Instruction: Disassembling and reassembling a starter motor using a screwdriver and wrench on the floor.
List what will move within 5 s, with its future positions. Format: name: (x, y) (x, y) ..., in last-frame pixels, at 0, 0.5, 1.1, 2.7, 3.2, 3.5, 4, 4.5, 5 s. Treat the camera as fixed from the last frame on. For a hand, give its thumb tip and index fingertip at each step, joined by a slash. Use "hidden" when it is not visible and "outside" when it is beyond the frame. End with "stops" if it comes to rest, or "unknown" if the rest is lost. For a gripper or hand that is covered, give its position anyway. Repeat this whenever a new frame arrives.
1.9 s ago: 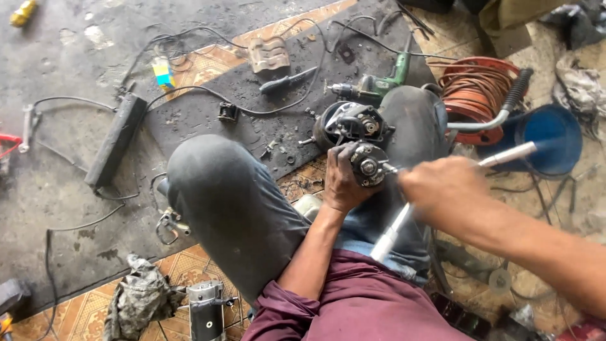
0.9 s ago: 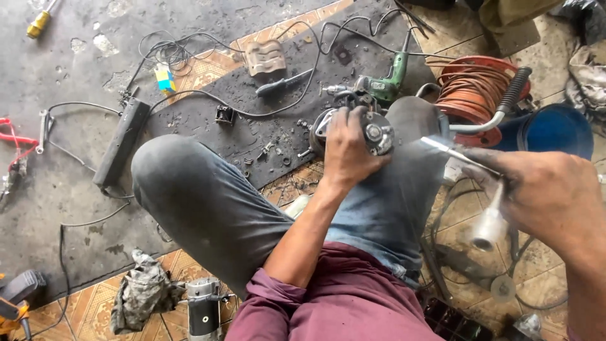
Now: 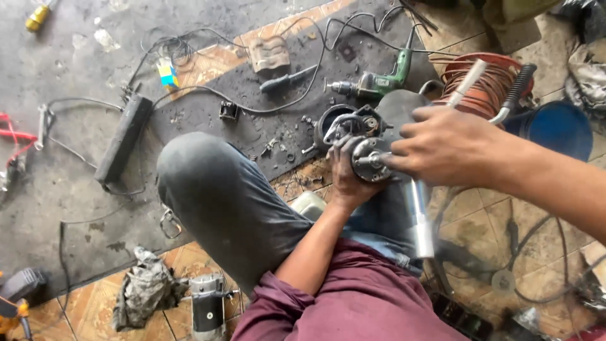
Y-shaped socket wrench: (417, 156) (374, 141) (386, 145) (473, 164) (422, 207) stops
dirty grey rag: (145, 290) (145, 290) (145, 290) (145, 290) (145, 290) (145, 290) (82, 305) (113, 293) (119, 293)
left hand: (396, 170)/(363, 135) (389, 168)/(358, 131) (388, 161)/(356, 131) (357, 220)/(332, 162) (188, 246)/(184, 241) (138, 289)/(140, 283) (118, 303)/(85, 321) (86, 320)/(85, 326) (185, 274)/(172, 256)
right hand: (418, 156)/(398, 151) (387, 148)/(392, 154) (403, 147)/(375, 143) (484, 174)/(482, 171) (435, 238)/(435, 241) (438, 265)/(437, 266) unknown

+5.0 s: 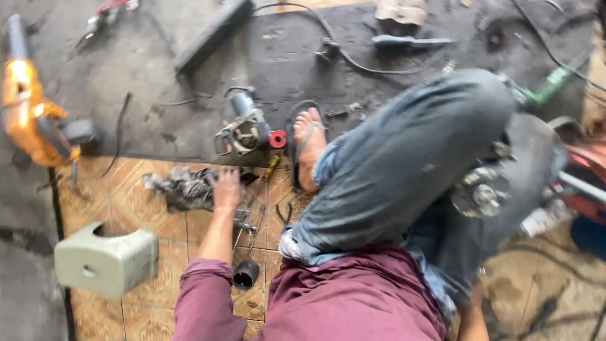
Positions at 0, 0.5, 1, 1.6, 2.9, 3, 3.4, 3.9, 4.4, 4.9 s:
starter motor with open solenoid housing: (481, 185) (481, 185) (481, 185) (481, 185) (481, 185) (481, 185) (477, 163) (526, 150) (516, 160) (520, 152)
dirty grey rag: (187, 188) (297, 241) stops
black solenoid cover: hidden outside outside (556, 142) (515, 135) (506, 131) (501, 131) (511, 131) (502, 143) (493, 153)
metal solenoid plunger with rod: hidden (304, 164) outside (515, 125) hidden hidden hidden hidden hidden hidden
green electric drill: (538, 93) (538, 93) (538, 93) (538, 93) (538, 93) (538, 93) (538, 93) (538, 93) (538, 93) (526, 86)
left hand: (241, 192)/(236, 171) (292, 172)/(298, 159) outside (496, 148)/(503, 137) (498, 138)/(523, 128) (497, 131)/(528, 114) (478, 145)/(465, 124) (545, 182)/(540, 120) (548, 210)/(549, 142) (544, 198)/(546, 134)
right hand: (468, 261)/(472, 263) (592, 264)/(605, 259) outside (555, 154)/(586, 141) (524, 151)/(526, 130) (517, 148)/(519, 128) (507, 149)/(517, 123) (514, 154)/(530, 123) (568, 139)/(548, 115) (505, 109)/(527, 63)

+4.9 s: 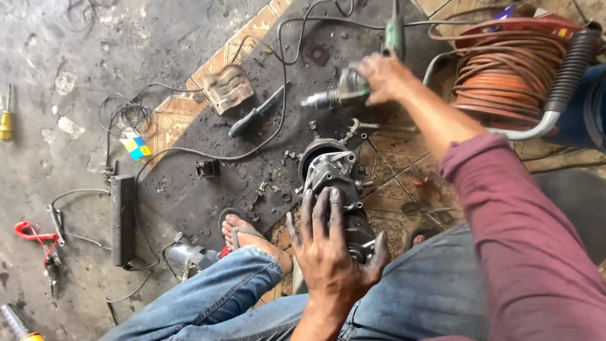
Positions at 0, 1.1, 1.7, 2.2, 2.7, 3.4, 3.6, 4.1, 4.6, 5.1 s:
starter motor with open solenoid housing: (341, 204) (339, 203) (342, 207) (341, 212) (345, 221) (343, 221) (341, 225) (336, 232) (337, 213) (337, 213)
black solenoid cover: (343, 192) (343, 192) (343, 192) (343, 192) (343, 192) (343, 192) (343, 192) (343, 192) (335, 186) (324, 200)
green electric drill: (365, 81) (371, 46) stops
small metal bolt: hidden hidden (358, 92) (348, 96) (351, 183) hidden hidden hidden hidden hidden
left hand: (382, 234)/(333, 190) (381, 237)/(332, 192) (384, 242)/(334, 196) (382, 241)/(329, 201) (384, 258)/(341, 220) (383, 254)/(336, 217) (385, 257)/(329, 224) (369, 252)/(320, 220) (336, 214)/(325, 195) (326, 214)/(319, 204)
right hand: (370, 103)/(351, 63) (364, 118)/(351, 110) (365, 86)/(361, 83) (346, 101)/(345, 95) (342, 192)/(330, 186) (351, 172)/(339, 177) (353, 174)/(343, 176) (350, 174)/(336, 172) (364, 176)/(373, 172) (395, 189)/(405, 189)

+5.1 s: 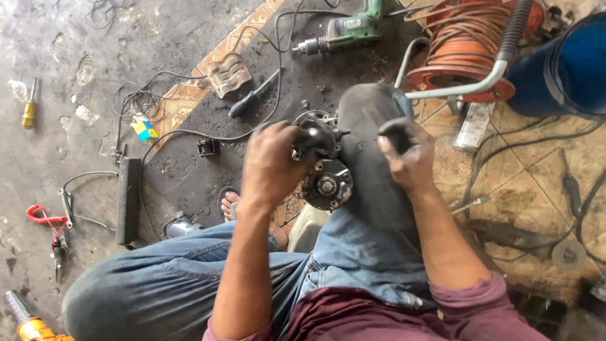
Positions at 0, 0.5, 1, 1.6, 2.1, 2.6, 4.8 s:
black solenoid cover: (311, 142) (267, 117) (247, 146) (270, 163) (272, 165) (268, 161) (258, 156)
metal solenoid plunger with rod: hidden hidden hidden (348, 47) (365, 75) (356, 83) (351, 74)
left hand: (312, 148)/(305, 137) (267, 127)/(258, 112) (250, 146)/(248, 142) (272, 164)/(268, 163) (277, 170)/(267, 162) (275, 158)/(263, 150) (228, 235)/(229, 222)
right hand: (374, 129)/(383, 127) (377, 126)/(371, 128) (324, 131)/(316, 120) (365, 13)/(361, 15) (373, 54)/(378, 61) (376, 78)/(371, 69) unknown

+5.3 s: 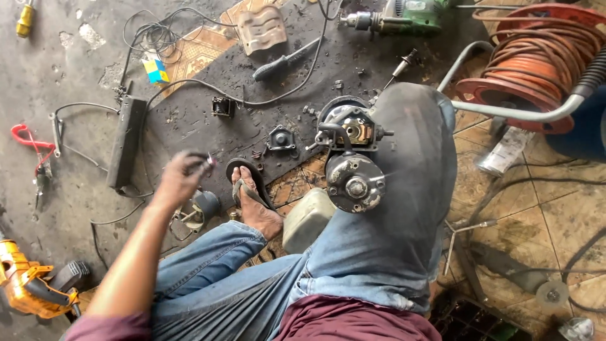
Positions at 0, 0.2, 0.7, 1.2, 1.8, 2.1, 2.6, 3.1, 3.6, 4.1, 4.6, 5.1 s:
red solder wire spool: (207, 163) (183, 124) (221, 147) (256, 172) hidden hidden hidden hidden hidden hidden hidden hidden
soldering iron with dark handle: hidden hidden (569, 176) (494, 167) (409, 168) (396, 176) (389, 167) (390, 159) (389, 159) (395, 161) stops
left hand: (209, 169)/(210, 166) (154, 124)/(157, 124) (166, 158)/(167, 152) (259, 125)/(268, 115) (316, 97)/(324, 91) (323, 98)/(333, 93) (328, 103)/(332, 97) (328, 112)/(331, 103) (329, 112)/(330, 105) stops

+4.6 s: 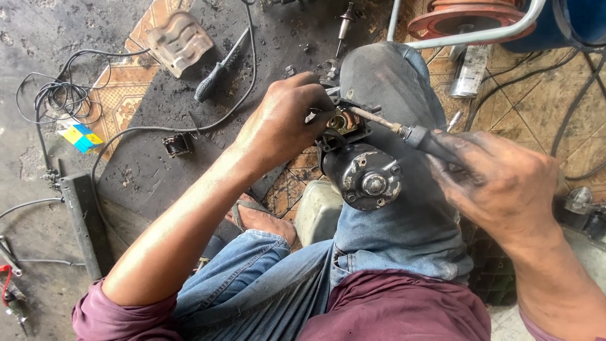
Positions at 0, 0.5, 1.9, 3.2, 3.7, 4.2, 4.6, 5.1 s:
left hand: (324, 120)/(325, 112) (326, 121)/(326, 113) (325, 116)/(327, 110) (317, 114)/(314, 108) (312, 114)/(316, 104) (316, 114)/(321, 104) stops
right hand: (433, 152)/(447, 139) (434, 154)/(445, 140) (431, 133)/(442, 125) (429, 149)/(441, 129) stops

